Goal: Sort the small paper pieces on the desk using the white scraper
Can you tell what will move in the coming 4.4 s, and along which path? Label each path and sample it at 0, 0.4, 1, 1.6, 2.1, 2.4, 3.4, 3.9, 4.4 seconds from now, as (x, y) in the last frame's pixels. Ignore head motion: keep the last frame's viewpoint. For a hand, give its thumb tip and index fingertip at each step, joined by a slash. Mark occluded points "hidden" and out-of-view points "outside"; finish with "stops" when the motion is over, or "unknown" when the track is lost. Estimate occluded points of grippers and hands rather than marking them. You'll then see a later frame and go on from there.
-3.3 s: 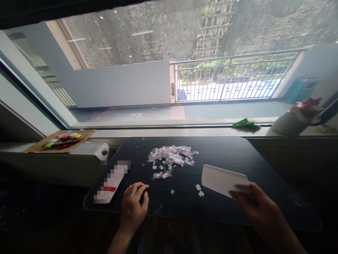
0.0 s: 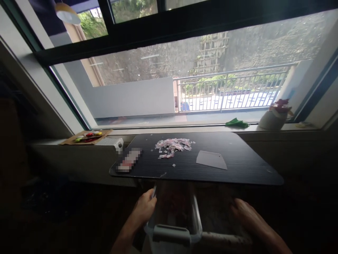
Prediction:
white plastic scraper: (211, 159) (211, 159) (211, 159) (211, 159) (211, 159) (209, 154) (199, 164) (200, 165) (191, 159)
left hand: (154, 197)/(160, 196) (170, 183)/(171, 172) (168, 195)/(173, 175) (197, 214)/(194, 211) (197, 214)/(197, 212) (198, 211)/(199, 209) unknown
right hand: (234, 202)/(237, 210) (231, 195)/(233, 202) (216, 161)/(215, 155) (216, 160)/(215, 155) (214, 161)/(214, 153) (211, 157)/(214, 150) (199, 161)/(199, 156) (200, 164)/(200, 159) (193, 154)/(190, 152)

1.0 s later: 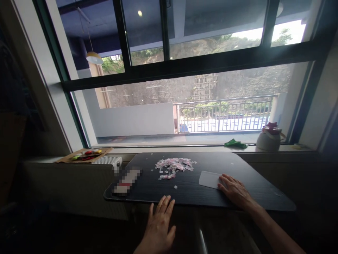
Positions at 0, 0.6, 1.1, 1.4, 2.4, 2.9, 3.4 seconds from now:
white plastic scraper: (212, 180) (212, 180) (212, 180) (212, 176) (203, 187) (204, 188) (194, 181)
left hand: (169, 228)/(174, 201) outside/(200, 253) outside outside/(207, 251) unknown
right hand: (220, 184)/(218, 178) (220, 184)/(218, 177) (218, 185)/(217, 176) (215, 180)/(217, 172) (202, 184)/(201, 178) (203, 188)/(203, 182) (195, 176)/(192, 173)

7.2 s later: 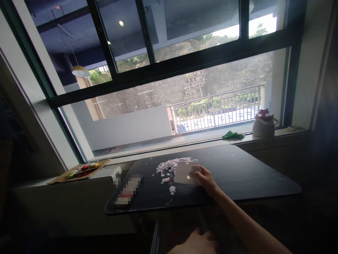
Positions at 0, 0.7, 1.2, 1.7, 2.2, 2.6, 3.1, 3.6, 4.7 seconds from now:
white plastic scraper: (186, 174) (187, 176) (188, 178) (191, 176) (199, 176) (199, 174) (198, 175) (202, 171) (196, 175)
right hand: (190, 169)/(190, 166) (190, 171)/(189, 168) (191, 171)/(190, 169) (196, 169)/(195, 167) (201, 169)/(201, 167) (202, 168)/(203, 166) (202, 168)/(202, 166) (206, 167)/(207, 165) (201, 169)/(201, 166)

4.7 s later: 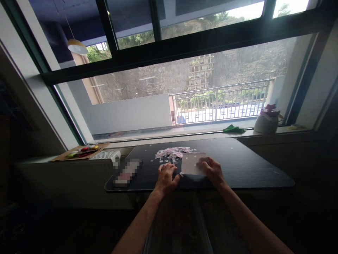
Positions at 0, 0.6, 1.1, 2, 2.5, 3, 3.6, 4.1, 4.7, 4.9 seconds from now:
white plastic scraper: (194, 164) (205, 161) (199, 158) (205, 160) (205, 160) (213, 169) (210, 173) (215, 174) (198, 166) (219, 167)
small white paper piece: hidden (190, 168) (190, 168) (190, 168) (194, 173) (195, 182) (195, 187) (198, 188) hidden hidden
left hand: (177, 175)/(179, 170) (184, 178)/(184, 169) (185, 178)/(184, 169) (186, 178)/(186, 169) (181, 172)/(183, 169) (187, 185)/(187, 181) (189, 191)/(192, 184) (189, 190)/(196, 188) (175, 172)/(180, 170) (182, 179)/(186, 178)
right hand: (199, 158)/(200, 156) (209, 159)/(211, 157) (203, 156)/(204, 154) (210, 157)/(211, 157) (209, 157)/(209, 156) (217, 167)/(216, 164) (213, 172)/(212, 169) (220, 174)/(218, 170) (204, 161)/(204, 160) (221, 166)/(221, 163)

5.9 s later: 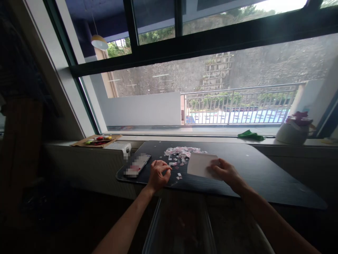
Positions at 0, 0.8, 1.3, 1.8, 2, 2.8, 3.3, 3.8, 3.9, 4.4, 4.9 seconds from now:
white plastic scraper: (202, 165) (189, 164) (190, 168) (195, 171) (219, 170) (202, 173) (199, 172) (194, 172) (194, 173) (196, 174) (191, 163)
left hand: (169, 169)/(172, 171) (172, 176)/(174, 176) (171, 177)/(174, 177) (170, 178)/(173, 178) (170, 178)/(174, 179) stops
right hand: (208, 166)/(209, 163) (194, 163)/(195, 161) (197, 167)/(198, 165) (202, 170)/(202, 167) (221, 170)/(222, 167) (209, 170)/(208, 167) (203, 168)/(202, 166) (196, 166)/(195, 166) (197, 168)/(196, 168) (200, 173)/(199, 170) (195, 159)/(195, 158)

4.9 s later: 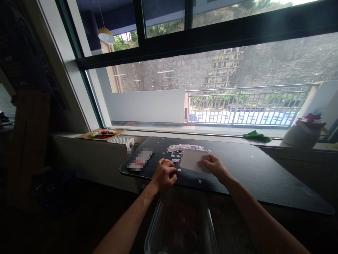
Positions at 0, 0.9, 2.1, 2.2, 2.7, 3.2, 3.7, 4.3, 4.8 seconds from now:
white plastic scraper: (194, 161) (197, 170) (236, 176) (236, 177) (233, 170) (195, 158) (200, 162) (197, 168) (198, 167)
left hand: (175, 175)/(178, 175) (174, 172)/(178, 173) (174, 171)/(176, 171) (174, 172)/(176, 171) (173, 171)/(176, 171) (169, 166)/(172, 167) (170, 167)/(173, 168) stops
right hand: (199, 157)/(199, 156) (201, 165)/(200, 165) (241, 176)/(240, 173) (242, 178)/(240, 174) (238, 169)/(237, 166) (201, 154)/(200, 152) (206, 158)/(205, 158) (199, 162)/(198, 162) (200, 163)/(199, 162)

